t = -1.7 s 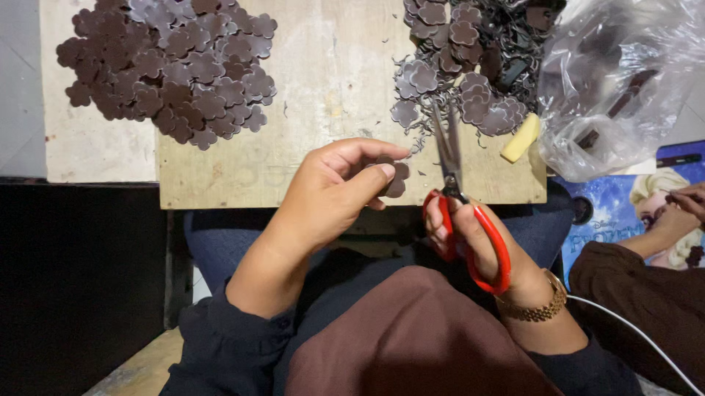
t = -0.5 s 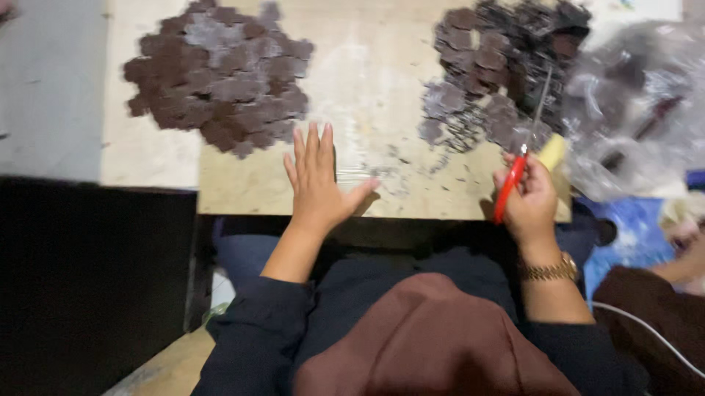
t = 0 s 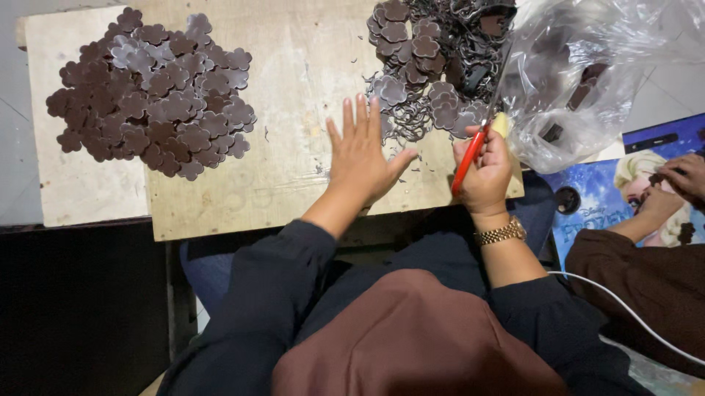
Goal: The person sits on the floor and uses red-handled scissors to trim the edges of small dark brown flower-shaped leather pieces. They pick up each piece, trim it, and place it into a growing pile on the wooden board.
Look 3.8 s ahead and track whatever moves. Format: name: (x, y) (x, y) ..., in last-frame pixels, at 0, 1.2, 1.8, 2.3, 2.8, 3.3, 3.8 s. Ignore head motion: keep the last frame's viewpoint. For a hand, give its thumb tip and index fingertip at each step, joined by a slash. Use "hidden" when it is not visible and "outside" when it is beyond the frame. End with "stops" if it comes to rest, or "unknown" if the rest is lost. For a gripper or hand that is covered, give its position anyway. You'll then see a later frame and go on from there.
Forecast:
red-handled scissors: (485, 128) (481, 130) (475, 136) (466, 159) (472, 136) (486, 151) (475, 181)
brown leather flower piece: (384, 124) (394, 114) (395, 120) (392, 144) (400, 160) (369, 166) (336, 179)
left hand: (416, 149)/(369, 98) (398, 126)/(392, 105) (389, 125)/(393, 108) (383, 160)/(386, 132) (368, 167)/(389, 131) (354, 158)/(368, 157) (338, 149)/(341, 184)
right hand: (451, 134)/(468, 115) (446, 140)/(462, 119) (443, 147)/(460, 123) (487, 180)/(435, 167) (417, 169)/(440, 153) (434, 184)/(448, 164) (424, 212)/(438, 194)

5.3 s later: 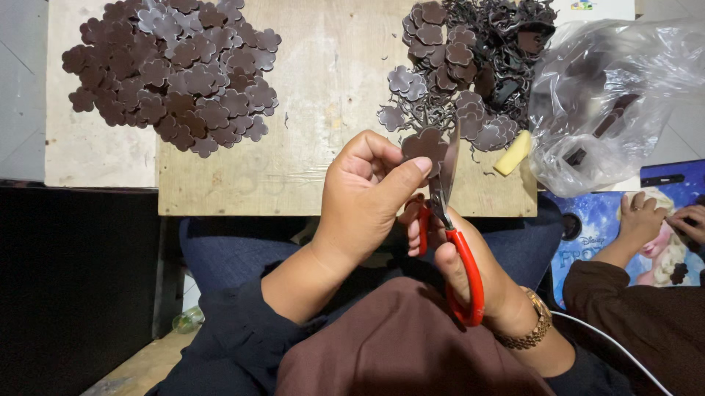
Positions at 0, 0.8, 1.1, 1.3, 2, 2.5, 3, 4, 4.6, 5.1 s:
brown leather flower piece: (424, 151) (420, 147) (418, 148) (416, 149) (411, 155) (418, 161) (420, 178) (426, 183) (427, 177) (420, 175)
left hand: (418, 167)/(396, 169) (416, 162)/(395, 164) (411, 166)/(391, 164) (412, 162)/(394, 161) (407, 164)/(392, 163) (415, 172)/(396, 168) (423, 184)/(414, 181) (429, 182)/(416, 190) (429, 177)/(419, 183) (419, 170)/(418, 177)
right hand: (451, 253)/(406, 209) (451, 241)/(406, 228) (454, 244)/(409, 233) (453, 243)/(410, 235) (444, 243)/(414, 242) (454, 254)/(403, 231) (463, 269)/(404, 224) (463, 244)/(410, 236) (449, 231)/(413, 231) (450, 233)/(416, 239)

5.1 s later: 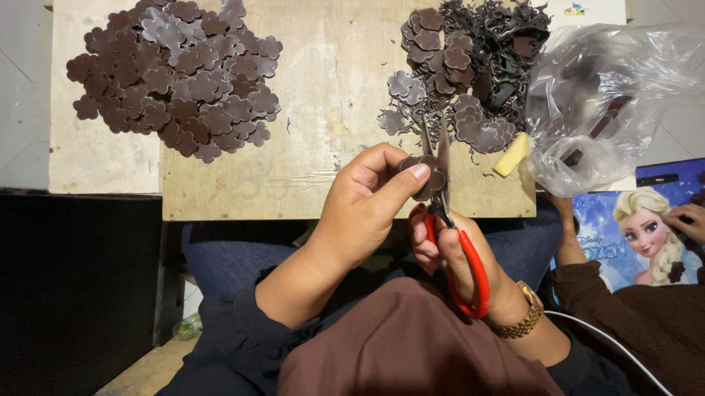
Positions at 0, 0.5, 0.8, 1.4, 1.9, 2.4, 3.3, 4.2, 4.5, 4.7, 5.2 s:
red-handled scissors: (442, 213) (439, 214) (438, 214) (438, 214) (431, 222) (433, 221) (436, 222) (436, 227) (437, 226) (436, 226) (433, 221)
brown leather flower piece: (422, 177) (411, 175) (407, 169) (394, 158) (401, 165) (405, 165) (411, 172) (406, 176) (406, 176) (406, 175) (405, 167)
left hand: (420, 172)/(419, 179) (411, 170)/(412, 172) (410, 171)/(407, 166) (402, 168)/(402, 159) (406, 173)/(399, 160) (412, 175)/(401, 167) (411, 185)/(402, 180) (411, 187)/(394, 163) (409, 187)/(392, 161) (408, 186)/(388, 152) (407, 177)/(385, 145)
right hand: (453, 234)/(418, 240) (448, 233)/(422, 245) (446, 235)/(423, 246) (446, 237)/(405, 228) (443, 250)/(400, 238) (444, 245)/(402, 238) (450, 255)/(406, 246) (456, 268)/(410, 252) (462, 261)/(421, 257) (455, 252)/(421, 256) (459, 257)/(413, 252)

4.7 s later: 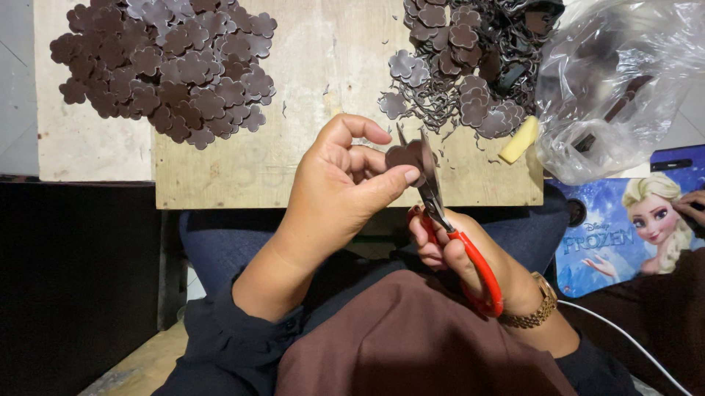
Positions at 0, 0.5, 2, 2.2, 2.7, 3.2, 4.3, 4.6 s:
red-handled scissors: (437, 216) (435, 211) (438, 211) (439, 212) (444, 216) (450, 226) (443, 219) (442, 217)
brown leather flower piece: (407, 163) (405, 154) (415, 159) (416, 163) (421, 172) (425, 181) stops
left hand: (408, 174)/(387, 138) (407, 164)/(384, 131) (413, 169)/(394, 135) (417, 175)/(406, 150) (417, 177)/(409, 174) (419, 188)/(415, 176) (420, 180)/(415, 183) (416, 177)/(412, 180)
right hand: (457, 244)/(421, 246) (461, 249)/(414, 242) (455, 250)/(412, 234) (452, 260)/(407, 231) (475, 264)/(403, 229) (480, 282)/(406, 231) (457, 248)/(418, 239) (458, 242)/(423, 245)

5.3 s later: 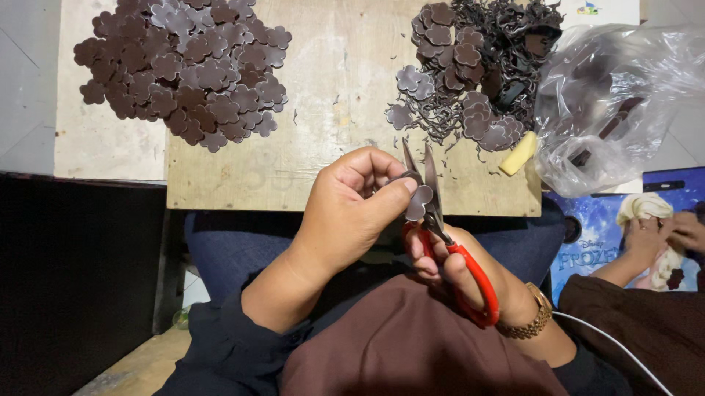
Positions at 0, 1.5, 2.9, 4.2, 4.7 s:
brown leather flower piece: (413, 195) (403, 183) (393, 168) (402, 168) (399, 165)
left hand: (409, 185)/(404, 184) (408, 177)/(397, 156) (401, 177)/(388, 147) (407, 172)/(405, 179) (401, 166)/(407, 171)
right hand: (457, 263)/(417, 260) (440, 253)/(400, 247) (435, 240)/(418, 255) (436, 237)/(413, 245) (439, 240)/(420, 250)

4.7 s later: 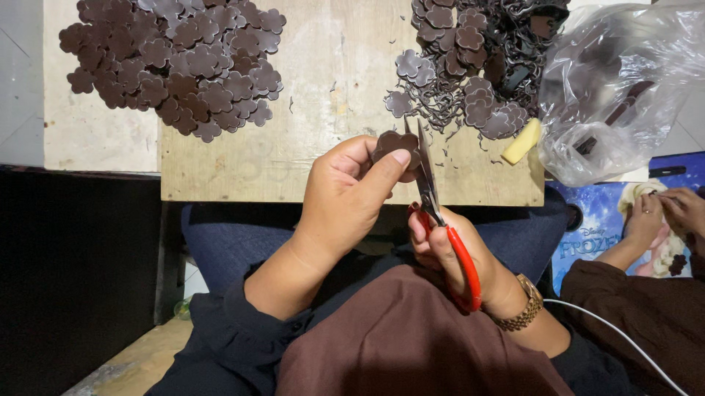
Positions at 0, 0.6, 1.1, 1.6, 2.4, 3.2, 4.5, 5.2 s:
red-handled scissors: (431, 207) (432, 208) (432, 209) (431, 212) (432, 215) (431, 212) (451, 231) (439, 218)
brown leather flower piece: (398, 154) (399, 158) (396, 155) (398, 162) (400, 164) (400, 163) (426, 183) (418, 186)
left hand: (399, 156)/(405, 161) (405, 162)/(407, 167) (400, 156)/(404, 162) (405, 173)/(397, 185) (407, 176)/(397, 190) (406, 172)/(400, 167) (426, 192)/(423, 190) (413, 188)/(404, 189)
right hand: (438, 231)/(419, 242) (443, 232)/(417, 240) (443, 234)/(421, 244) (450, 247)/(417, 245) (453, 253)/(419, 251) (449, 250)/(415, 242) (480, 290)/(405, 247) (458, 259)/(402, 246)

